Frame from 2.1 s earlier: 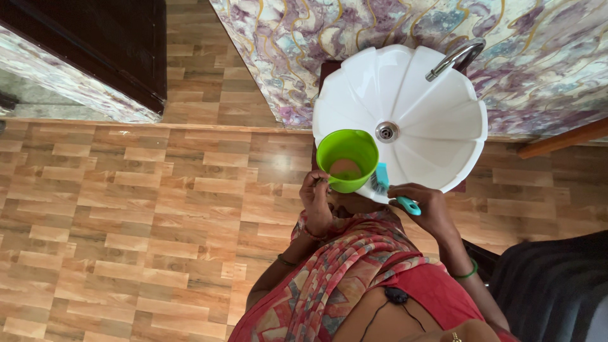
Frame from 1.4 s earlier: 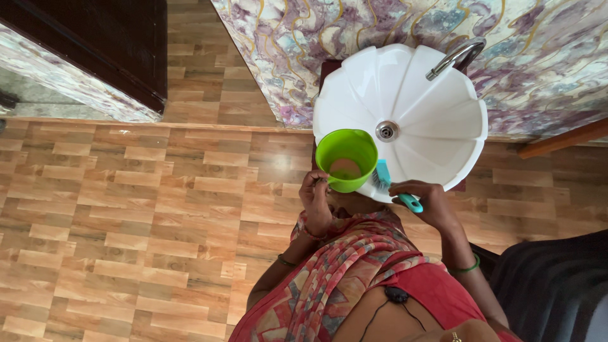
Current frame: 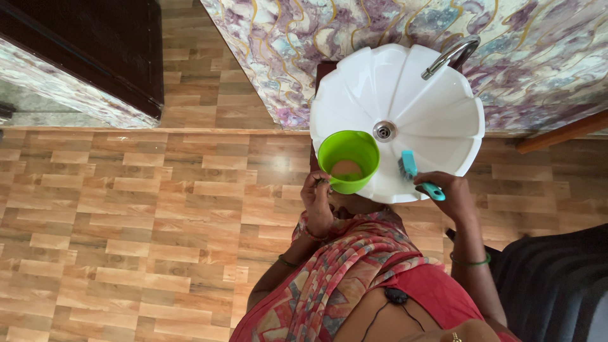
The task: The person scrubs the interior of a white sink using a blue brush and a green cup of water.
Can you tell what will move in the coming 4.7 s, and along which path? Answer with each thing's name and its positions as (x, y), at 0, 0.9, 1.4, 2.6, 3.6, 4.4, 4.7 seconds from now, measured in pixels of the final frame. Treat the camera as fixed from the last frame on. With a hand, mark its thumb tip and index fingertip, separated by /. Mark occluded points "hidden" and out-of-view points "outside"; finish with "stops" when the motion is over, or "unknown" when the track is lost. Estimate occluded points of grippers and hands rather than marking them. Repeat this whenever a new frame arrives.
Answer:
blue scrub brush: (417, 177) (393, 146) (386, 144) (390, 145) (392, 155) (395, 149) (390, 144)
right hand: (419, 188)/(417, 180) (405, 169)/(398, 163) (386, 173)/(383, 163) (390, 173)/(385, 165) (394, 180)/(391, 171) (401, 166)/(393, 160) (398, 163)/(388, 157)

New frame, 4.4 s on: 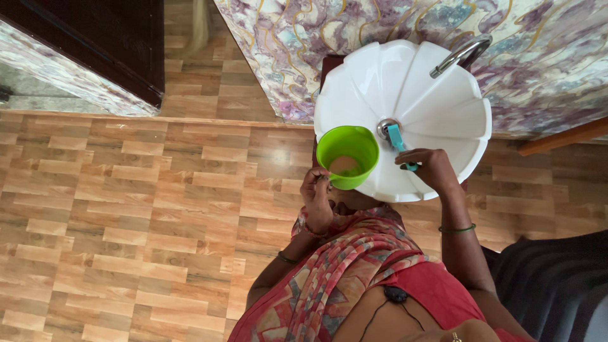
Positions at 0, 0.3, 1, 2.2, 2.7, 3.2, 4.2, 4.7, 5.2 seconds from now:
green plastic mug: (347, 157) (349, 158) (347, 158) (351, 150) (356, 149) (357, 150) (369, 156) stops
blue scrub brush: (400, 146) (395, 142) (405, 151) (403, 181) (398, 175) (396, 158) (422, 169) (404, 154) (402, 154)
left hand: (325, 178)/(328, 175) (326, 179)/(330, 175) (325, 179)/(329, 176) (329, 173)/(332, 169) (335, 172)/(339, 169) (337, 174)/(341, 170) (349, 175)/(351, 173) stops
right hand: (406, 164)/(398, 157) (402, 161)/(393, 155) (407, 175)/(399, 167) (416, 201)/(413, 190) (406, 199)/(394, 188) (400, 187)/(389, 180) (430, 190)/(421, 182) (412, 183)/(403, 171) (410, 180)/(405, 171)

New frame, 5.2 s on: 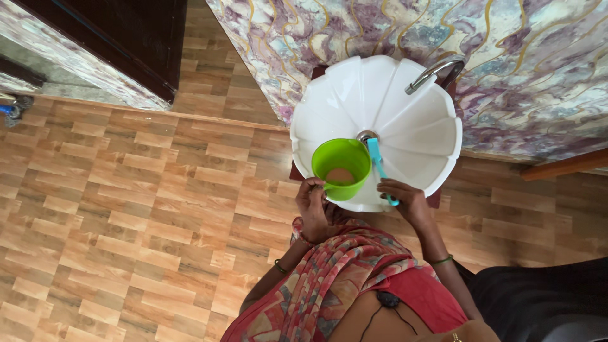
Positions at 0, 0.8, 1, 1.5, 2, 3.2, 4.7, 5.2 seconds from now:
green plastic mug: (341, 168) (338, 172) (335, 173) (337, 172) (332, 172) (326, 170) (324, 163) (323, 163)
blue scrub brush: (380, 170) (399, 151) (422, 136) (413, 126) (390, 134) (377, 149) (358, 187) (368, 173)
left hand: (320, 187)/(323, 184) (318, 191)/(321, 187) (317, 191)/(319, 189) (318, 190)/(321, 188) (341, 214)/(321, 194) (308, 189)/(310, 185) (305, 187)/(307, 184) (304, 186)/(307, 184)
right hand: (385, 197)/(380, 187) (404, 174)/(392, 170) (421, 163)/(415, 157) (420, 155)/(407, 147) (402, 157)/(394, 150) (383, 171)/(377, 163) (356, 189)/(352, 180) (377, 196)/(373, 185)

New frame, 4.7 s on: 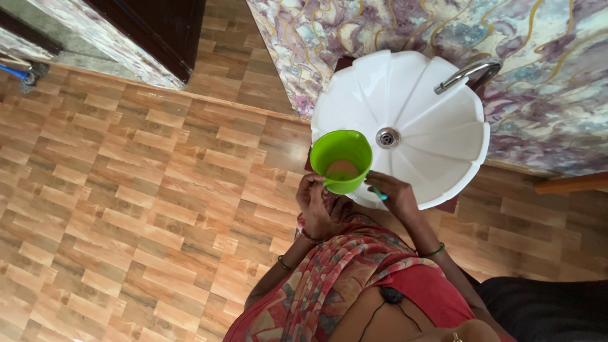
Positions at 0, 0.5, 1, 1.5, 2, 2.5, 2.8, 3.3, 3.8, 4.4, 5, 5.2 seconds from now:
blue scrub brush: (372, 187) (384, 174) (389, 177) (389, 173) (389, 174) (395, 187) (389, 174) (388, 167) (389, 170) (389, 169) (405, 168) (390, 159)
right hand: (370, 189)/(367, 180) (391, 198)/(388, 187) (394, 201)/(390, 190) (390, 195)/(387, 183) (389, 196)/(387, 185) (398, 199)/(397, 187) (388, 192)/(388, 181) (382, 189)/(381, 177) (387, 191)/(386, 178) (388, 187)/(387, 175) (404, 188)/(394, 176) (387, 181)/(386, 169)

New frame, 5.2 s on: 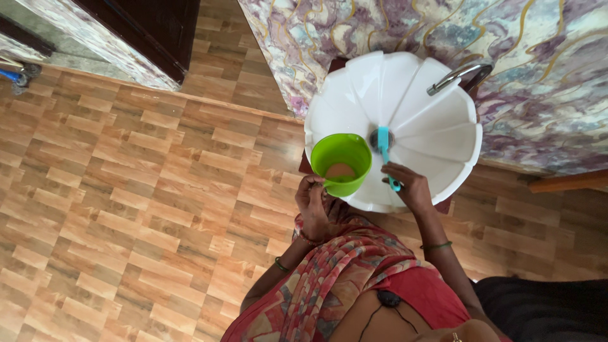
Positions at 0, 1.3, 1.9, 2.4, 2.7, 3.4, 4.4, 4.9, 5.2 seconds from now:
blue scrub brush: (386, 158) (383, 163) (390, 163) (390, 158) (385, 172) (383, 162) (381, 169) (388, 170) (387, 157)
right hand: (383, 179)/(383, 168) (385, 185)/(383, 172) (385, 185)/(383, 176) (387, 182)/(385, 171) (388, 191)/(385, 179) (384, 181)/(382, 169) (386, 187)/(385, 176) (388, 188)/(387, 179) (388, 178)/(382, 169)

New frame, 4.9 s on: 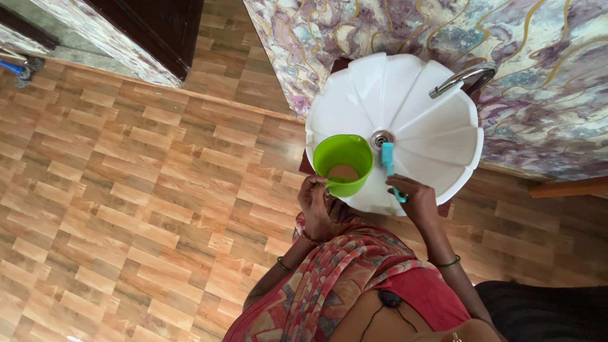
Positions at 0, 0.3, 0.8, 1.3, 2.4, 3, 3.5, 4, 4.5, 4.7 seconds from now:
blue scrub brush: (390, 172) (390, 159) (390, 161) (384, 164) (386, 189) (393, 195) (391, 179) (400, 169) (401, 173) (400, 168)
right hand: (391, 190)/(389, 181) (390, 179)/(385, 171) (389, 179)/(386, 171) (385, 183)/(382, 174) (390, 206)/(387, 194) (397, 210)/(393, 196) (394, 199)/(389, 187) (396, 191)/(391, 179) (401, 193)/(397, 181) (397, 189)/(393, 179)

